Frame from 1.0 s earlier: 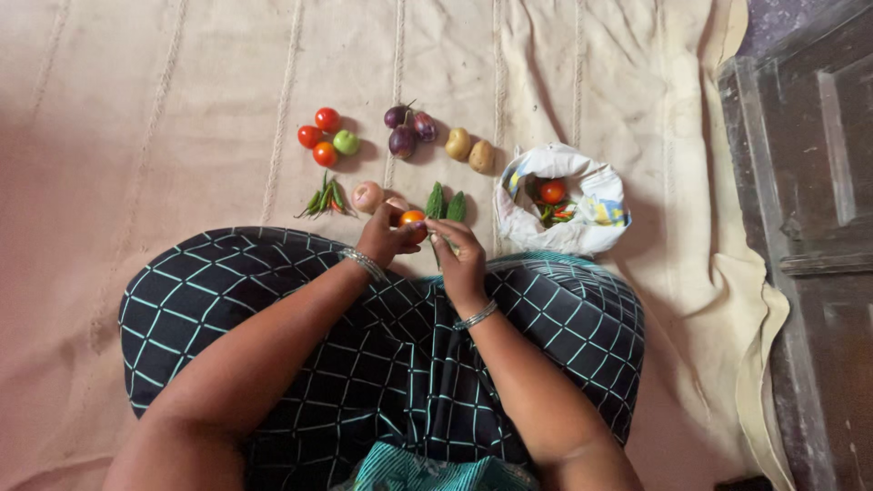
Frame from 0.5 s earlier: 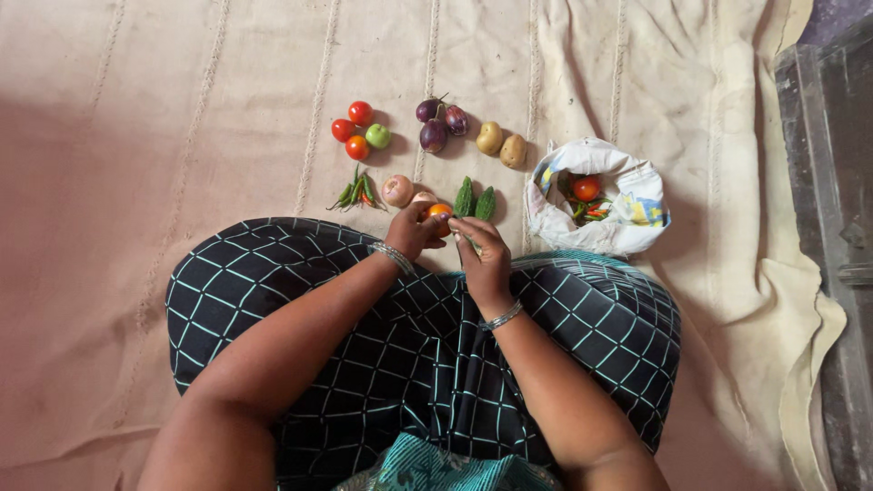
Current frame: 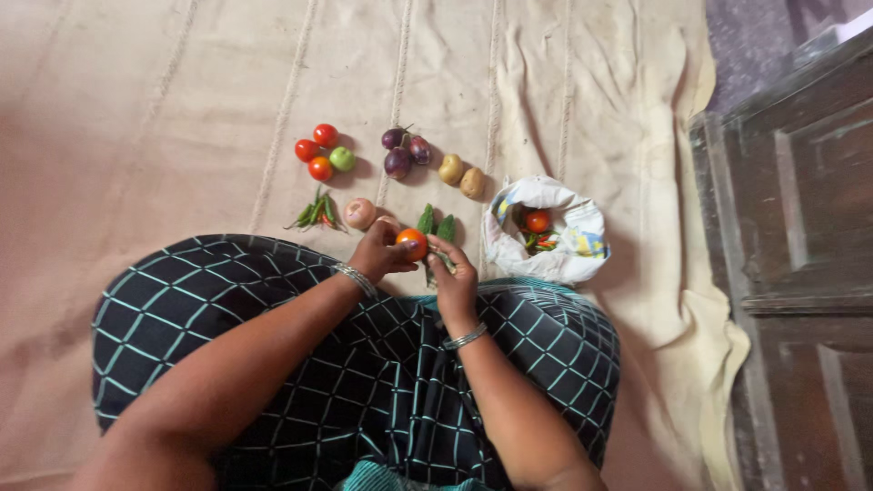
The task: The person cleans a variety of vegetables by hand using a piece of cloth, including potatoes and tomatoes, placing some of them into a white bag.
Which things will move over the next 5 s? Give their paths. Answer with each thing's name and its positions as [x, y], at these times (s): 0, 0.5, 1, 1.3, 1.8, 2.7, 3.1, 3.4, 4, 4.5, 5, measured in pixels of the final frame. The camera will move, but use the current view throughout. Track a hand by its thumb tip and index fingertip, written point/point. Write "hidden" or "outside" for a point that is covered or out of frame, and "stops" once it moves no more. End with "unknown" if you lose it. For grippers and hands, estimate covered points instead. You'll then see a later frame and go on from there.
left hand: [414, 239]/[402, 232] [419, 245]/[414, 233] [411, 257]/[408, 236] [412, 259]/[401, 240] [404, 244]/[393, 230] [414, 254]/[406, 239] stops
right hand: [430, 256]/[430, 237] [432, 257]/[433, 240] [427, 253]/[426, 237] [417, 256]/[415, 240] [410, 262]/[406, 246] [432, 253]/[428, 240] [420, 254]/[423, 237] [429, 252]/[426, 238] [431, 251]/[426, 240] [431, 251]/[428, 239] [420, 256]/[421, 239]

